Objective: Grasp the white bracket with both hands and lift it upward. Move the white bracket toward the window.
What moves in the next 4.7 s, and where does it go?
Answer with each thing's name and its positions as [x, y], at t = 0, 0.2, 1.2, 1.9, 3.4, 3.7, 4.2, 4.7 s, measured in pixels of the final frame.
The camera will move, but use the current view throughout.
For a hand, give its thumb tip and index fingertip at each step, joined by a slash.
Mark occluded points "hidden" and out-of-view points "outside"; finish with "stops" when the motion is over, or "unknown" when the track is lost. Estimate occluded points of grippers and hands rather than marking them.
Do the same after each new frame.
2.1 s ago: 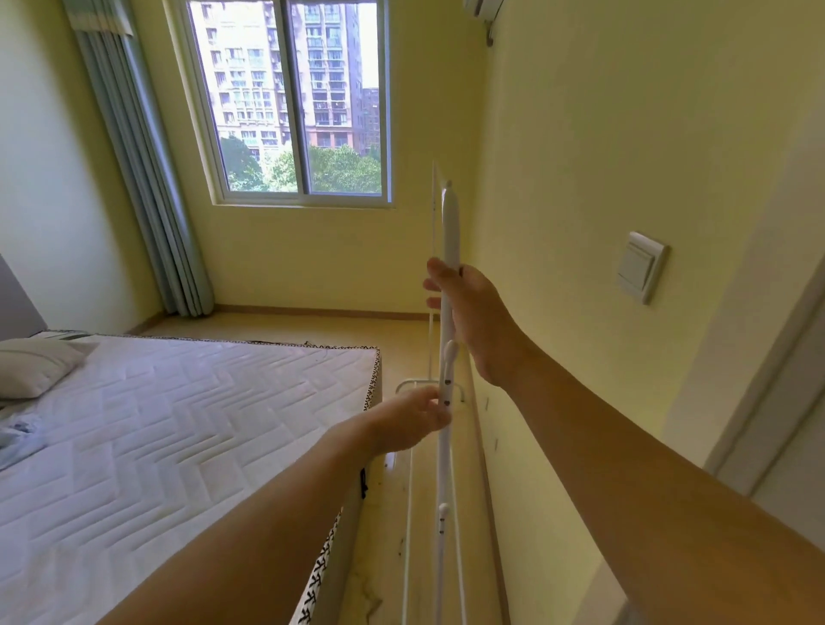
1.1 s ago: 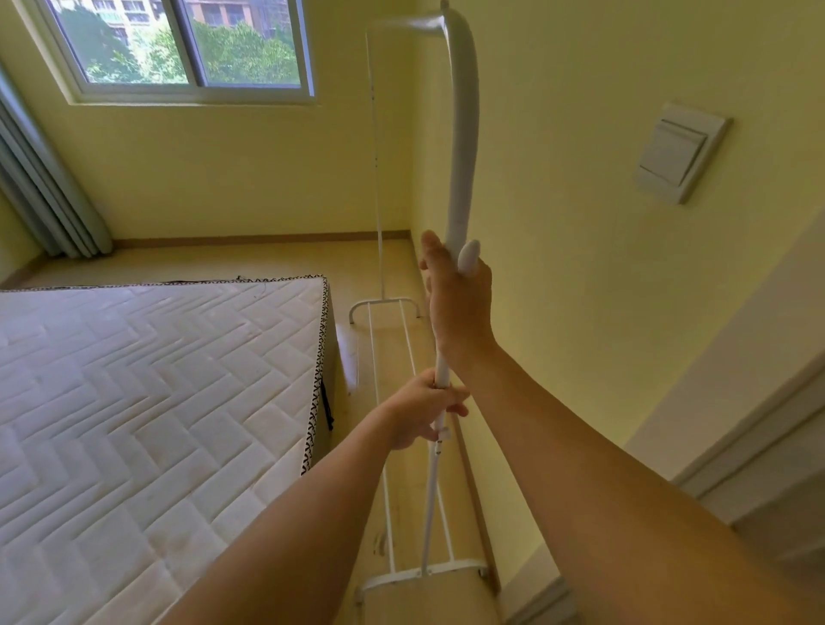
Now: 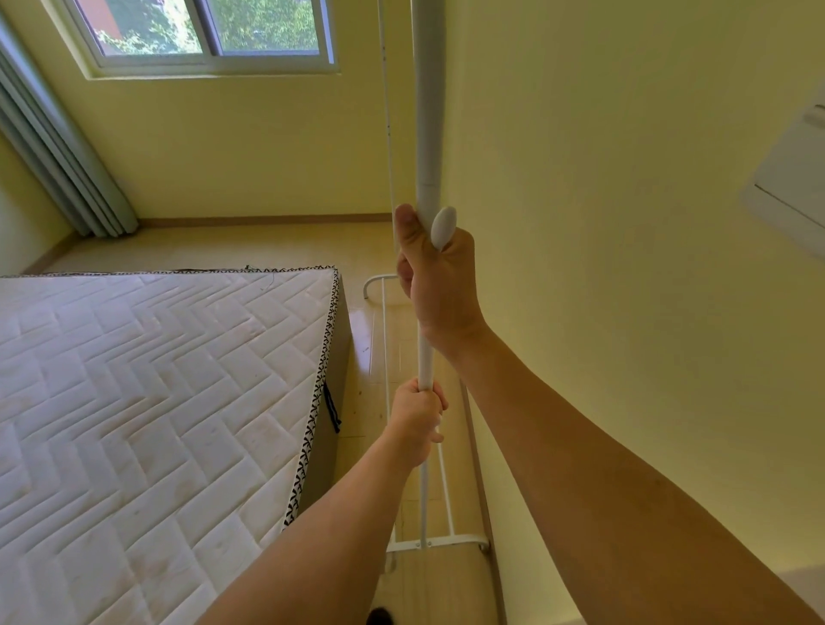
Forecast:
white metal clothes rack: [424, 354] [413, 334] [413, 230] [425, 195] [405, 143] [410, 137] [408, 114] [398, 99]
left hand: [427, 410]/[446, 401] [420, 393]/[436, 383] [423, 292]/[430, 285] [439, 255]/[434, 262] [416, 200]/[412, 203] [419, 186]/[414, 187] [416, 170]/[415, 171] [405, 151]/[404, 153]
right hand: [397, 210]/[417, 263] [387, 199]/[402, 243] [397, 125]/[406, 156] [413, 104]/[425, 124] [392, 73]/[399, 94] [403, 55]/[399, 77] [407, 40]/[394, 52] [396, 31]/[383, 45]

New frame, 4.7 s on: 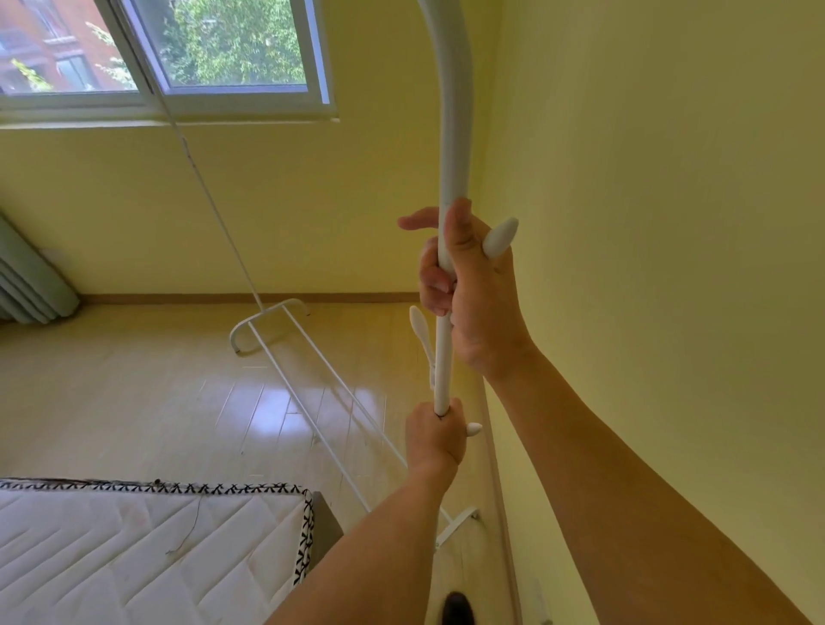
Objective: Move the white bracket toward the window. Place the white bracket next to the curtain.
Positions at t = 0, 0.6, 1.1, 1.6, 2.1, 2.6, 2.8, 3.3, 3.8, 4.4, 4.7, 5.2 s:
white metal clothes rack: [443, 361] [434, 253] [414, 204] [416, 188] [436, 161] [454, 137] [452, 131] [455, 111] [436, 99] [405, 93] [385, 94] [361, 103]
left hand: [450, 406]/[448, 427] [439, 308]/[441, 320] [421, 262]/[425, 268] [422, 246]/[426, 252] [438, 215]/[446, 221] [456, 192]/[457, 195] [459, 180]/[456, 189] [458, 158]/[455, 168] [439, 142]/[437, 150] [407, 138]/[411, 143] [390, 135]/[394, 143] [362, 141]/[369, 144]
right hand: [456, 198]/[401, 230] [435, 122]/[404, 143] [411, 86]/[384, 106] [415, 80]/[393, 99] [440, 56]/[415, 76] [461, 41]/[456, 80] [458, 36]/[451, 76] [462, 26]/[455, 61] [441, 24]/[435, 53] [405, 23]/[403, 51] [384, 23]/[386, 52] [349, 28]/[355, 52]

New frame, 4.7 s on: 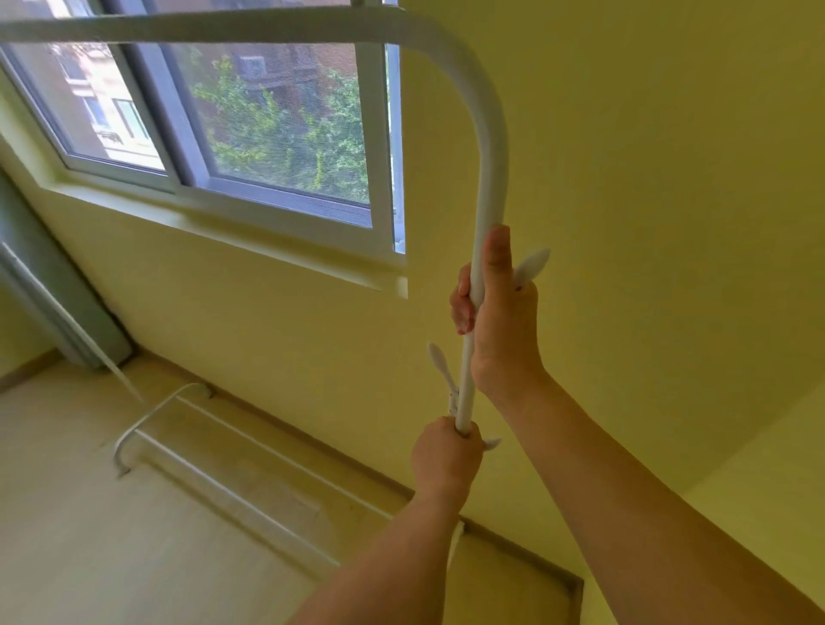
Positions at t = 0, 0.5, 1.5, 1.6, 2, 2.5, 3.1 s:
white metal clothes rack: [467, 371] [390, 379] [322, 324] [317, 325] [284, 315] [213, 304] [175, 311]
left hand: [466, 425]/[473, 440] [397, 413]/[408, 430] [332, 363]/[338, 374] [326, 357]/[332, 368] [295, 353]/[296, 366] [240, 358]/[244, 362] [204, 362]/[210, 358]
right hand: [495, 228]/[483, 301] [372, 216]/[384, 281] [283, 174]/[287, 240] [276, 177]/[281, 240] [217, 183]/[243, 224] [125, 196]/[167, 223] [74, 190]/[112, 220]

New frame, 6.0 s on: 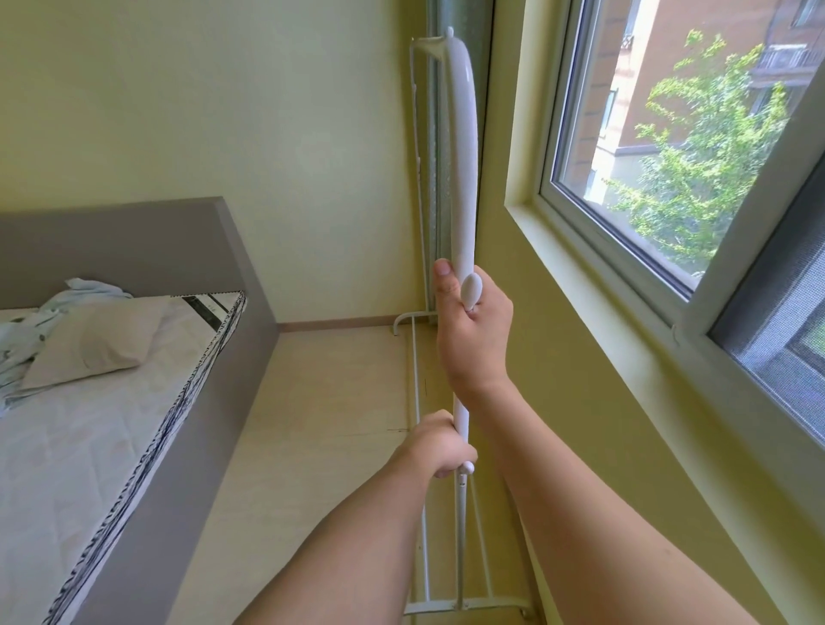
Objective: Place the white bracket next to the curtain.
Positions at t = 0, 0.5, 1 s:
white metal clothes rack: [460, 410] [463, 420] [466, 438]
left hand: [447, 455]/[452, 443] [459, 469]/[459, 465] [463, 474]/[460, 481]
right hand: [441, 261]/[460, 310] [442, 274]/[464, 321] [443, 322]/[460, 323]

